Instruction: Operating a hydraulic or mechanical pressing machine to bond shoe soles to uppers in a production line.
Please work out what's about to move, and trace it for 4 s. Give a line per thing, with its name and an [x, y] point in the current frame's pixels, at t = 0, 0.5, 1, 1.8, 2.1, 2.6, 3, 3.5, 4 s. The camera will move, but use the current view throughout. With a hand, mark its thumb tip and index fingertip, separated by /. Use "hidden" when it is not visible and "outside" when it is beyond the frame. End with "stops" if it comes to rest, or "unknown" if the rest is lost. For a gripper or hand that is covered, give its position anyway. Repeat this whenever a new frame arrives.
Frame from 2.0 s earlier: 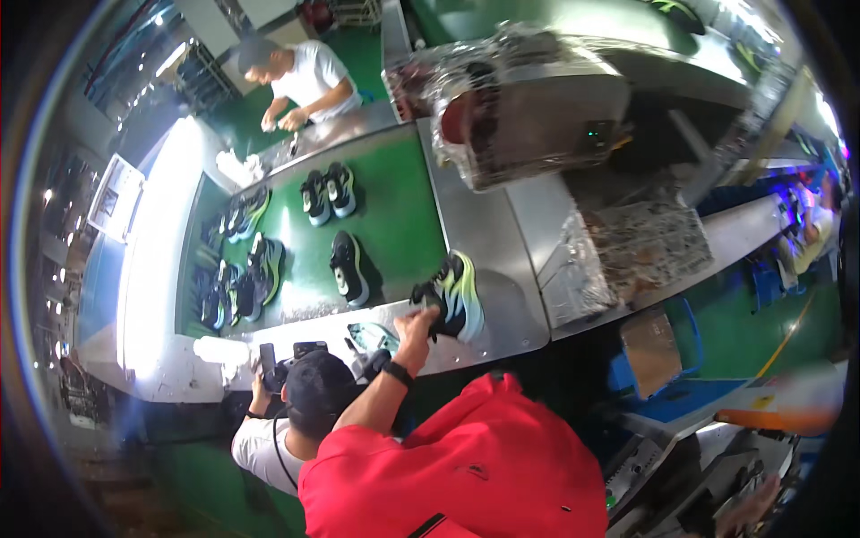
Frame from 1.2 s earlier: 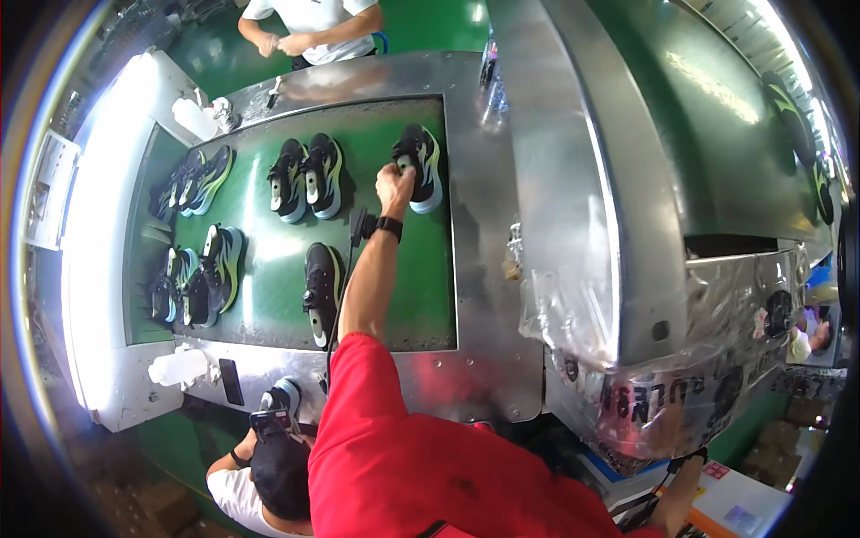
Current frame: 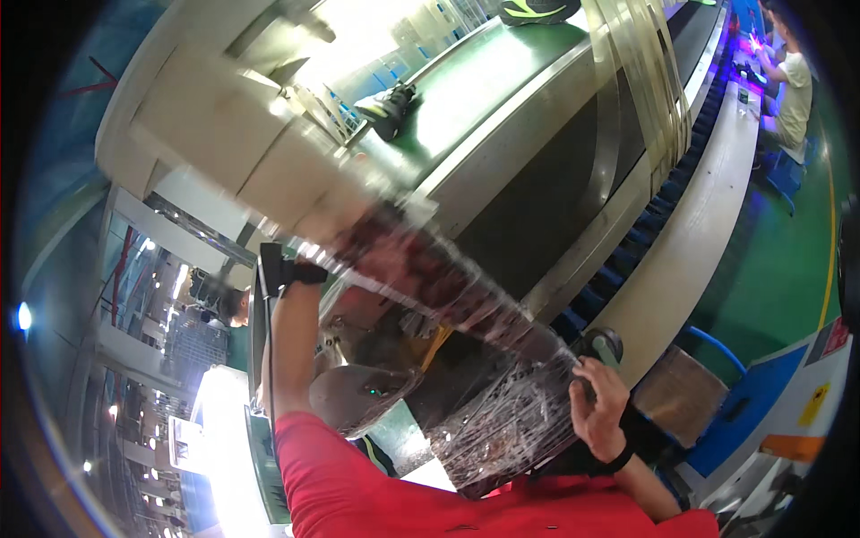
black sneaker with green-blue sole: [387, 108] [375, 120] [365, 153] [515, 416] [514, 420] [493, 415] [578, 509] hidden hidden
left hand: [357, 162]/[331, 157] [383, 136]/[332, 145] [277, 209]/[279, 210] [465, 407]/[444, 381] [482, 437]/[452, 398] [483, 446]/[450, 407] outside/[558, 481] unknown
right hand: [578, 382]/[580, 370] [574, 392]/[579, 380] [579, 384]/[581, 373] [538, 453]/[565, 407] [530, 469]/[561, 380] [533, 444]/[521, 409] outside unknown

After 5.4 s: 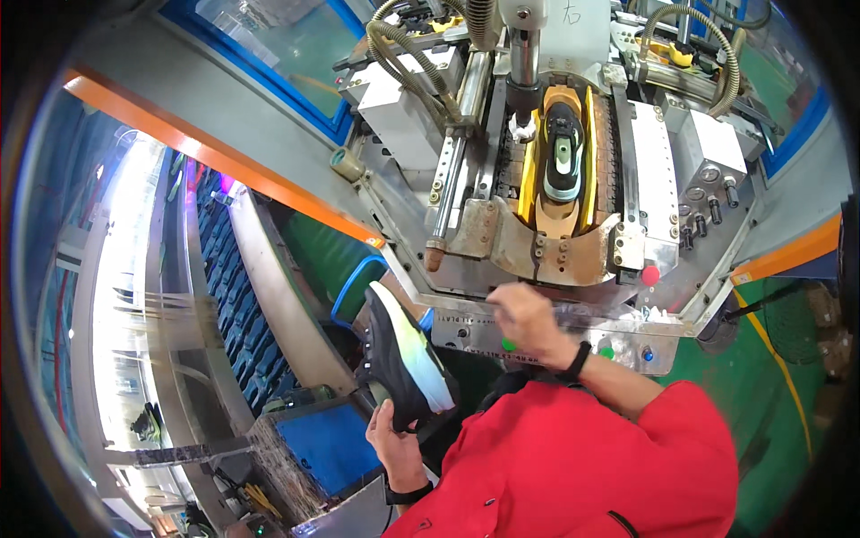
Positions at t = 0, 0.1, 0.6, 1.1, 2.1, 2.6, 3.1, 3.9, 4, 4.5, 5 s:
black sneaker with green-blue sole: [400, 358] [422, 364] [430, 416] [422, 497] outside outside stops
black sneaker with green-blue sole: hidden hidden hidden outside outside outside [269, 463] [700, 253] [706, 253] [656, 140] [567, 163]
black sneaker with green-blue sole: hidden hidden hidden hidden hidden hidden hidden [570, 153] [566, 151] [549, 179] [369, 328]
left hand: [383, 403]/[389, 398] [400, 410]/[403, 405] [434, 446]/[434, 437] [432, 504]/[438, 500] outside [380, 535]/[381, 530] [278, 490]/[290, 451] [571, 170]/[550, 165] [572, 167]/[551, 162] [532, 201]/[536, 203] [359, 381]/[364, 364]
right hand: [500, 309]/[496, 299] [490, 334]/[488, 324] [499, 324]/[497, 316] [467, 301]/[465, 296] outside unknown

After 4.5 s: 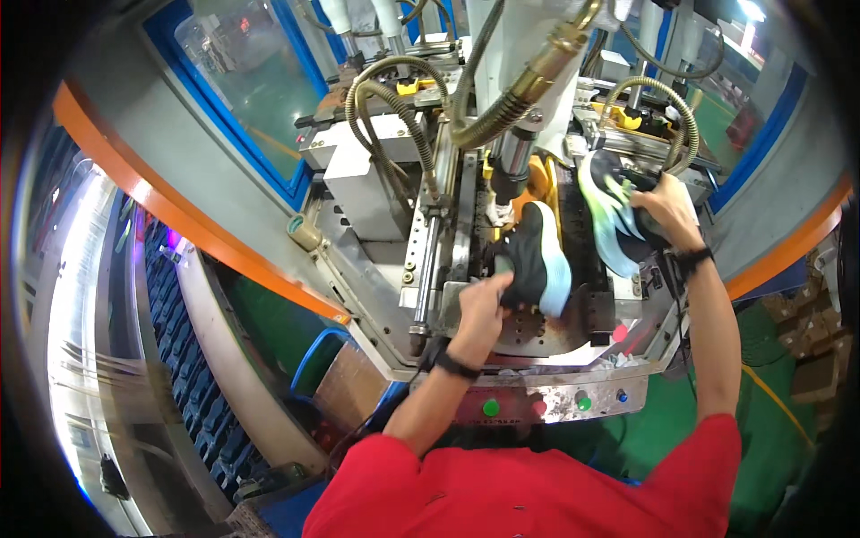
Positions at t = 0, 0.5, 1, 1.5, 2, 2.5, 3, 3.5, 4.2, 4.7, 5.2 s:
black sneaker with green-blue sole: [621, 208] [530, 232] [530, 228] [530, 228] hidden hidden hidden hidden hidden hidden hidden
black sneaker with green-blue sole: [532, 261] [361, 413] [404, 483] outside outside stops
black sneaker with green-blue sole: hidden hidden hidden hidden hidden hidden hidden outside [678, 352] [704, 285] [540, 222]
black sneaker with green-blue sole: hidden hidden hidden hidden hidden hidden hidden hidden [581, 250] [531, 226] [436, 354]
left hand: [506, 276]/[510, 277] [357, 469]/[357, 450] [403, 523]/[407, 514] outside outside outside outside outside/[350, 537] [574, 280]/[559, 272] [527, 233]/[516, 232] [402, 399]/[405, 381]
right hand: [637, 203]/[651, 193] [526, 208]/[541, 197] [466, 389]/[463, 381] [444, 367]/[436, 358] unknown

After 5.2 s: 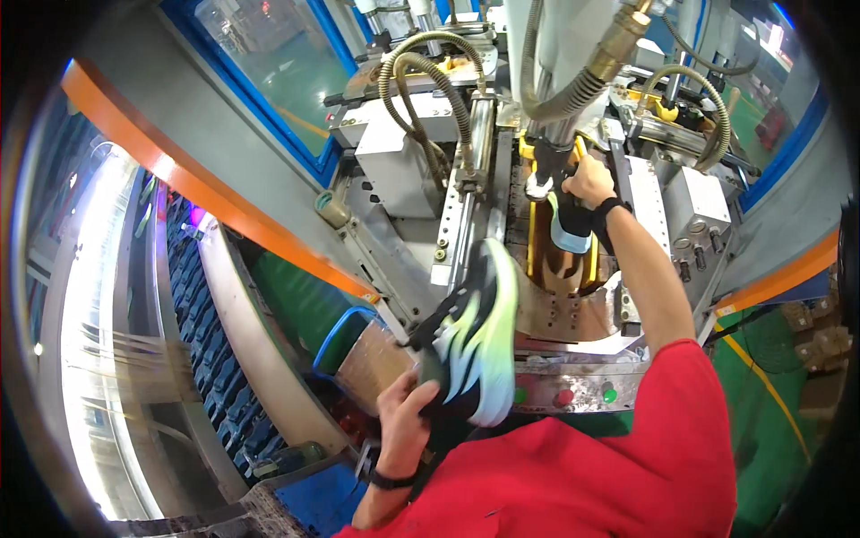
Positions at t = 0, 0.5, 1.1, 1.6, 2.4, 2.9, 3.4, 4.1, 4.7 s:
black sneaker with green-blue sole: [468, 343] [384, 445] [423, 489] [432, 528] outside outside outside stops
black sneaker with green-blue sole: hidden hidden hidden hidden hidden hidden hidden [301, 504] [649, 307]
left hand: [430, 387]/[433, 369] [392, 476]/[390, 468] [424, 522]/[420, 516] outside/[438, 534] outside outside outside outside/[313, 518] [564, 295]/[557, 278]
right hand: [566, 184]/[582, 172] [542, 270]/[541, 253] [484, 379]/[480, 370] [457, 370]/[452, 364] unknown

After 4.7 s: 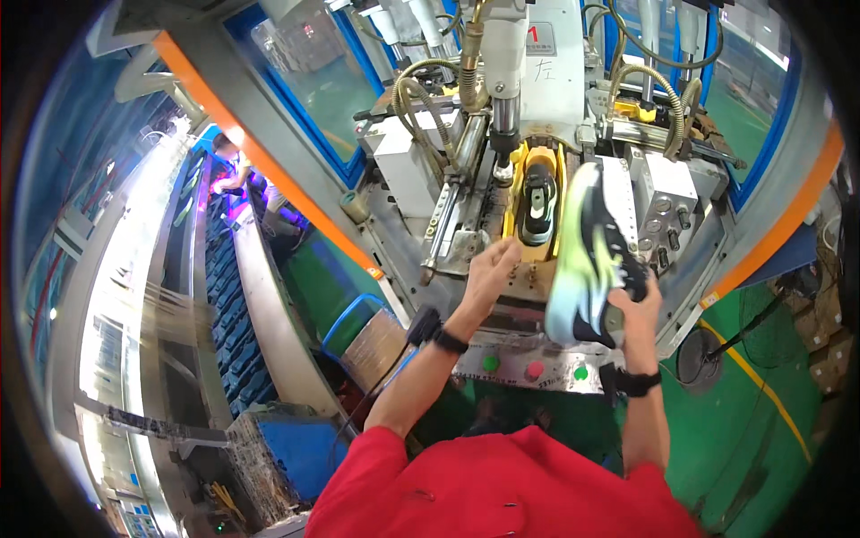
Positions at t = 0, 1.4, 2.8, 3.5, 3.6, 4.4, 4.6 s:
black sneaker with green-blue sole: [595, 258] [529, 195] hidden [493, 158] [493, 158] hidden hidden
black sneaker with green-blue sole: [537, 202] [357, 358] outside hidden hidden hidden hidden
left hand: [515, 247]/[517, 242] [347, 403]/[345, 396] outside [383, 502]/[388, 500] [390, 481]/[397, 481] [479, 350]/[469, 366] [476, 354]/[465, 369]
right hand: [611, 295]/[626, 266] [522, 210]/[535, 189] [464, 312]/[460, 302] [497, 420]/[497, 411] [523, 426]/[524, 418] [588, 494]/[588, 492] [565, 504]/[564, 503]

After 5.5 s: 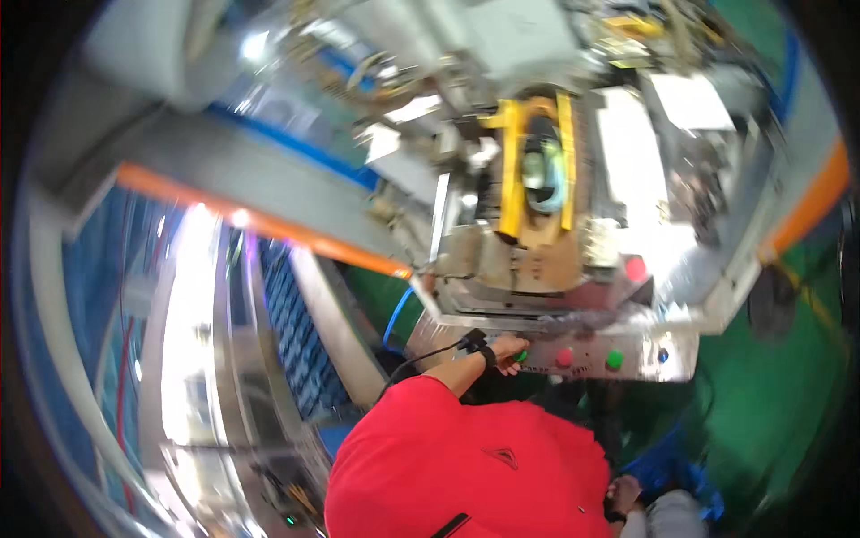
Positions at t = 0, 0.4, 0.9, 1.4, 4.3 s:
left hand: [529, 347]/[521, 357] [498, 395]/[502, 412] outside outside [213, 474]/[180, 480]
right hand: [623, 479]/[620, 482] [655, 375]/[654, 370] [391, 409]/[384, 405] [314, 370]/[316, 360] [319, 440]/[312, 429]

